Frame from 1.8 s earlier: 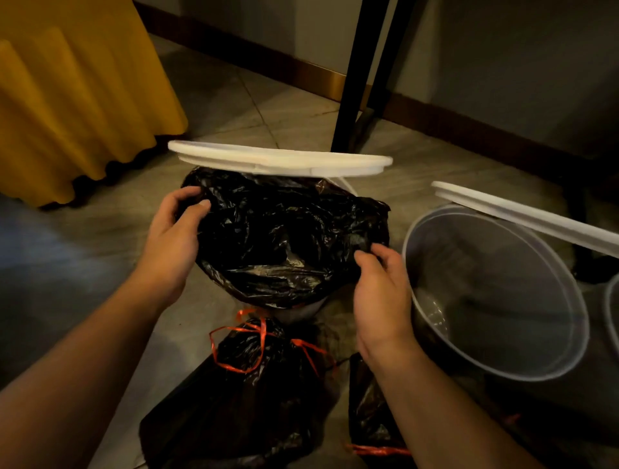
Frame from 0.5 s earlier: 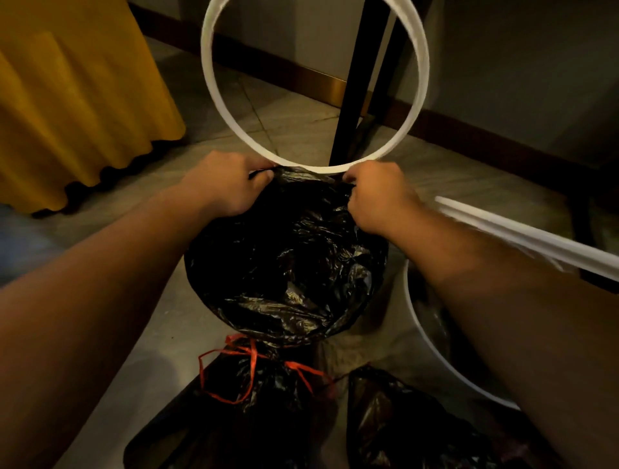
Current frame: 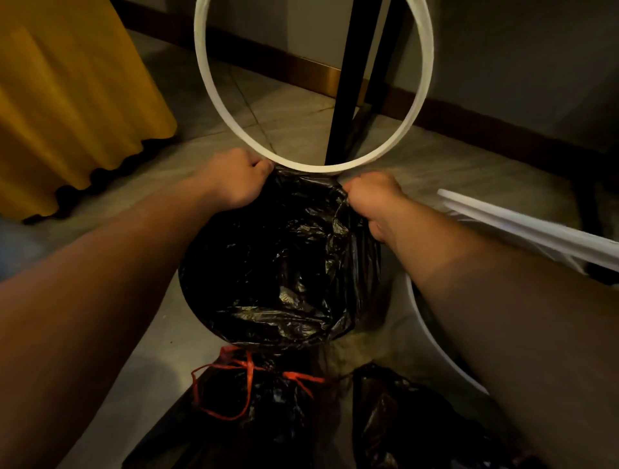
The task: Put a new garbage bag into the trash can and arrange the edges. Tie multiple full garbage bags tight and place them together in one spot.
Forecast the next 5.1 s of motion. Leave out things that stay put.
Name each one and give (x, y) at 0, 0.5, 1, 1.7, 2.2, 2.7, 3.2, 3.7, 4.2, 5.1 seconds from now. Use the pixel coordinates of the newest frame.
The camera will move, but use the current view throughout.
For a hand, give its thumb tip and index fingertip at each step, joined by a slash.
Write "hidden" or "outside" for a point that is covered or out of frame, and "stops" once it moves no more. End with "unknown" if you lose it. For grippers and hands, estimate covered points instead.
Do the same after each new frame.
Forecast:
large trash can with white hinged ring: (280, 263) (277, 258) (284, 261) (273, 283) (278, 255) (281, 247) (275, 240) (262, 231) (265, 234) hidden
black garbage bag: (280, 256) (277, 254) (285, 246) (273, 246) (281, 235) (281, 235) (289, 218) (284, 205) (290, 215) hidden
left hand: (270, 157)/(265, 177) (215, 160)/(225, 179) (193, 202)/(225, 208) (288, 328)/(192, 244) (211, 307)/(168, 257) (220, 251)/(188, 205) (229, 246)/(184, 207) (231, 254)/(181, 204) (238, 255)/(185, 204) outside
right hand: (346, 192)/(339, 190) (376, 198)/(376, 185) (361, 227)/(359, 220) (349, 211)/(352, 149) (309, 344)/(302, 289) (309, 356)/(298, 298) (266, 302)/(273, 309) (247, 264)/(256, 264) (303, 282)/(309, 277) unknown

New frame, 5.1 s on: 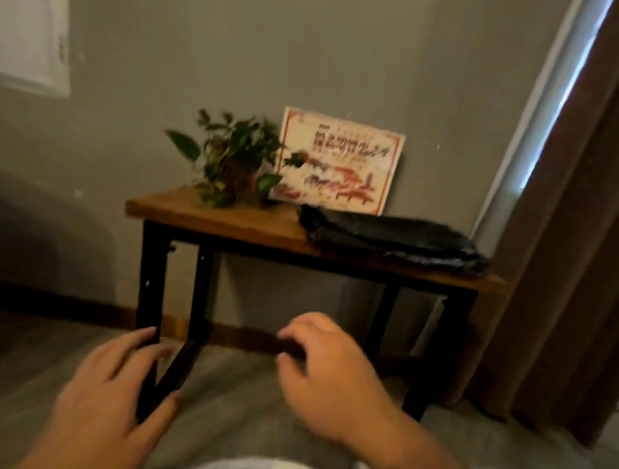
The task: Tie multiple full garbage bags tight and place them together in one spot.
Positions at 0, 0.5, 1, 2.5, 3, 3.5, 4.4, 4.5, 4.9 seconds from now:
black garbage bag: (387, 230) (391, 220) (345, 209) outside outside outside outside outside outside
left hand: (178, 401)/(173, 354) (333, 260)/(323, 222) (328, 270)/(312, 234) unknown
right hand: (277, 355)/(275, 337) (344, 234)/(339, 231) (372, 202)/(369, 195) outside outside outside outside outside outside

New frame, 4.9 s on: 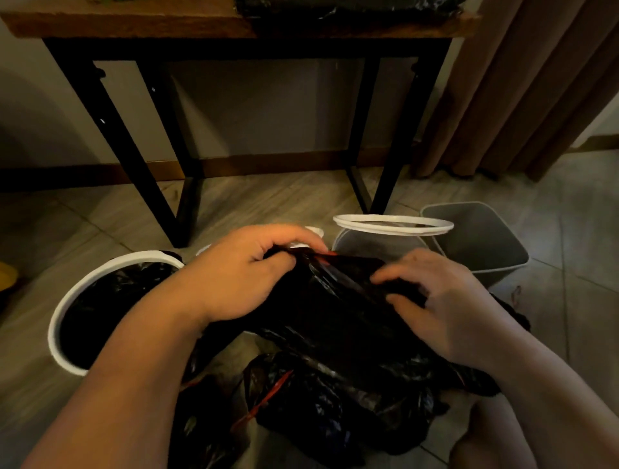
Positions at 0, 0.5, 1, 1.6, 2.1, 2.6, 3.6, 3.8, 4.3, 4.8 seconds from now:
black garbage bag: (339, 314) (363, 302) (344, 289) (354, 301) (364, 309) (375, 306) (367, 318) (366, 325) (375, 323) (362, 331)
left hand: (296, 256)/(330, 251) (343, 267)/(332, 277) (270, 292)/(274, 263) (276, 262)/(280, 258) (282, 286)/(300, 274) (313, 280)/(323, 266) (286, 298)/(296, 286) (276, 319)/(289, 299) (292, 296)/(304, 297) (267, 325)/(291, 307)
right hand: (391, 297)/(372, 285) (414, 259)/(385, 264) (427, 285)/(415, 297) (439, 298)/(438, 299) (436, 288)/(441, 280) (451, 286)/(453, 287) (443, 297)/(439, 296) (443, 302)/(445, 303) (452, 299)/(447, 297) (441, 316)/(441, 319)

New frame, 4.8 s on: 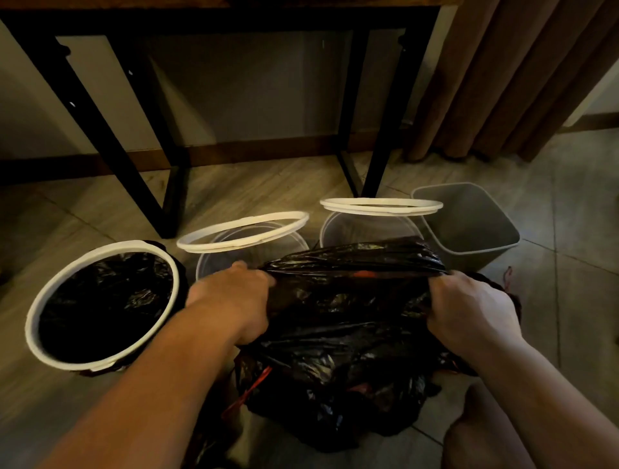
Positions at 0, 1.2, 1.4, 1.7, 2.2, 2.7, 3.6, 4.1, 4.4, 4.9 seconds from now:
black garbage bag: (348, 314) (257, 296) (259, 282) (262, 280) (264, 280) (271, 262) (256, 272) (255, 275) (253, 277) (252, 280)
left hand: (249, 311)/(275, 292) (244, 288)/(245, 282) (241, 289)/(242, 286) (248, 284)/(248, 281) (247, 310)/(252, 272) (227, 269)/(233, 258) (204, 299)/(192, 273) (204, 310)/(198, 288) (212, 315)/(191, 291) (214, 279)/(207, 262)
right hand: (429, 296)/(428, 300) (266, 279)/(267, 272) (265, 276)/(268, 271) (266, 281)/(267, 276) (274, 262)/(281, 248) (313, 261)/(312, 251) (308, 265)/(318, 252) (309, 299)/(311, 288) (310, 294)/(314, 284) (289, 252)/(290, 236)

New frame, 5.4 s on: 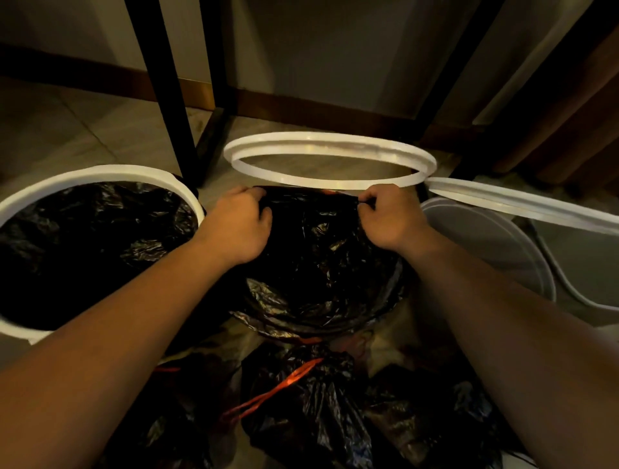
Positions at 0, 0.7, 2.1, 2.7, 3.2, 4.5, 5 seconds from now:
small clear trash can with white hinged ring: (317, 266) (313, 264) (315, 264) (323, 276) (322, 279) (319, 274) (312, 268)
black garbage bag: (317, 261) (313, 260) (317, 261) (325, 271) (321, 277) (317, 266) (310, 264)
left hand: (268, 207)/(263, 193) (281, 202)/(287, 198) (292, 232)/(268, 196) (306, 240)/(277, 196) (268, 237)/(270, 209) (288, 304)/(286, 268) (290, 305)/(277, 260)
right hand: (362, 203)/(356, 207) (343, 196)/(340, 208) (376, 245)/(376, 234) (384, 293)/(368, 289) (385, 316)/(383, 305) (333, 312)/(355, 272) (283, 257)/(302, 253)

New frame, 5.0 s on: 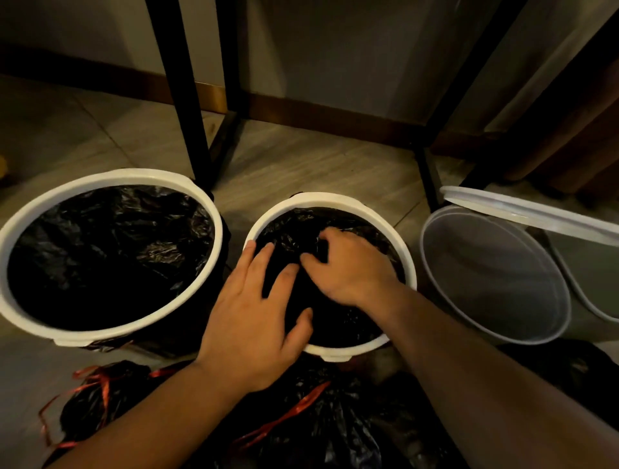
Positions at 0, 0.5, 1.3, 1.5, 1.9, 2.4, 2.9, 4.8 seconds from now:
small clear trash can with white hinged ring: (329, 276) (314, 271) (315, 274) (330, 274) (340, 276) (368, 131) stops
black garbage bag: (324, 271) (334, 258) (322, 261) (333, 256) (333, 257) hidden hidden (338, 175)
black garbage bag: hidden hidden hidden hidden hidden outside outside (564, 134)
left hand: (305, 312)/(292, 266) (305, 316)/(295, 267) (305, 285)/(296, 264) (314, 271)/(299, 240) (304, 258)/(295, 207) (387, 114)/(391, 87) outside (479, 140)/(493, 105)
right hand: (298, 263)/(315, 259) (320, 286)/(315, 283) (329, 279)/(321, 283) (321, 300)/(326, 309) (308, 332)/(321, 338) (444, 75)/(423, 101) outside (567, 167)/(538, 166)

